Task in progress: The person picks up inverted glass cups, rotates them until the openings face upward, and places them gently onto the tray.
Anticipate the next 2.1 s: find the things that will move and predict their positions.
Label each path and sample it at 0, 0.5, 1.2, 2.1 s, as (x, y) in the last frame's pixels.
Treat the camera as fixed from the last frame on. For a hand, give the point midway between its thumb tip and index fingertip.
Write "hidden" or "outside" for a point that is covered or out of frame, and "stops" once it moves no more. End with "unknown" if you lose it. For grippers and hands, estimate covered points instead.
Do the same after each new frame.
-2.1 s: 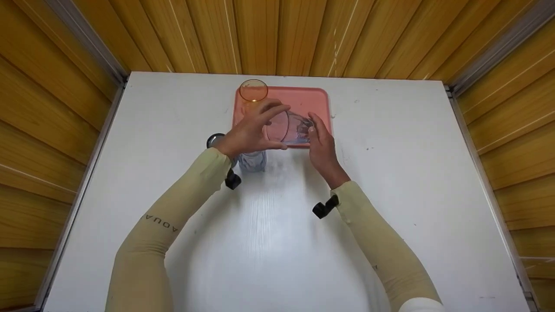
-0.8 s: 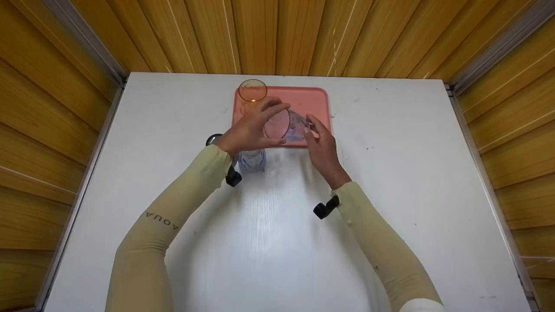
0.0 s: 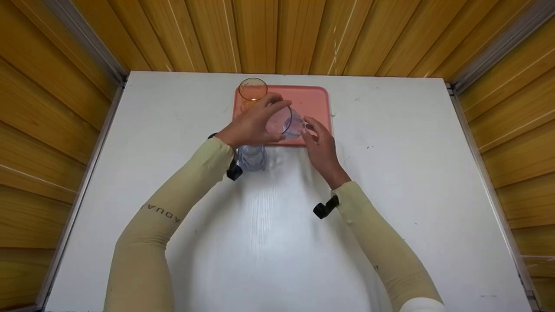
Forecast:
right hand: (307, 125) (305, 128) (302, 132) (301, 135)

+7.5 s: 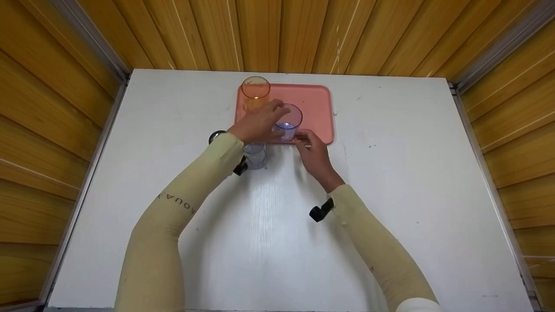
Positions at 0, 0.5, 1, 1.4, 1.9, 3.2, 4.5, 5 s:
left hand: (293, 127) (290, 129) (286, 133) (286, 137) (284, 140) (274, 146) (270, 152) (270, 153)
right hand: (299, 138) (298, 139) (296, 140) (296, 142) (294, 143) (292, 145) (289, 148) (289, 149)

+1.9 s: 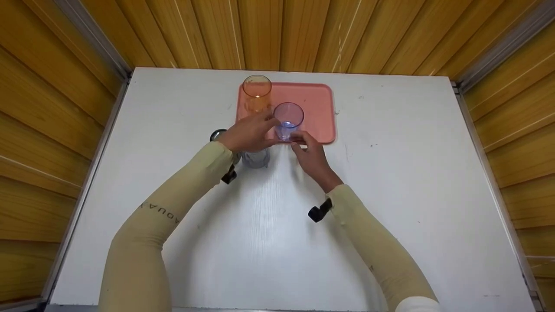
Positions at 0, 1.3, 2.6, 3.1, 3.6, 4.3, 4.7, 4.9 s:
left hand: (286, 138) (275, 144) (271, 151) stops
right hand: (296, 141) (293, 144) (290, 147) (290, 148) (289, 149) (286, 152) (283, 154) (281, 155)

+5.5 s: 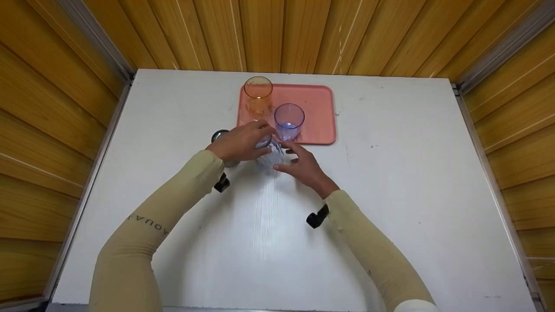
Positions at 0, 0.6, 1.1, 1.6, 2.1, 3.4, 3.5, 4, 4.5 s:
left hand: (279, 147) (281, 143) (282, 139) (282, 137) (284, 137) (285, 145) (285, 148) (286, 154) (287, 156)

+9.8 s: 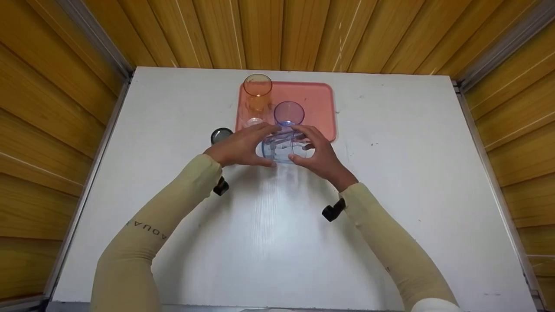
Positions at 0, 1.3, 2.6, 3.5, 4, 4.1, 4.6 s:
clear pale-blue glass cup: (286, 146) (300, 142) (311, 137) (315, 133) (316, 131) stops
left hand: (285, 150) (274, 149) (261, 150) (252, 147) (247, 145) (247, 145) (241, 144)
right hand: (295, 143) (309, 139) (316, 134) (320, 131) (321, 130) stops

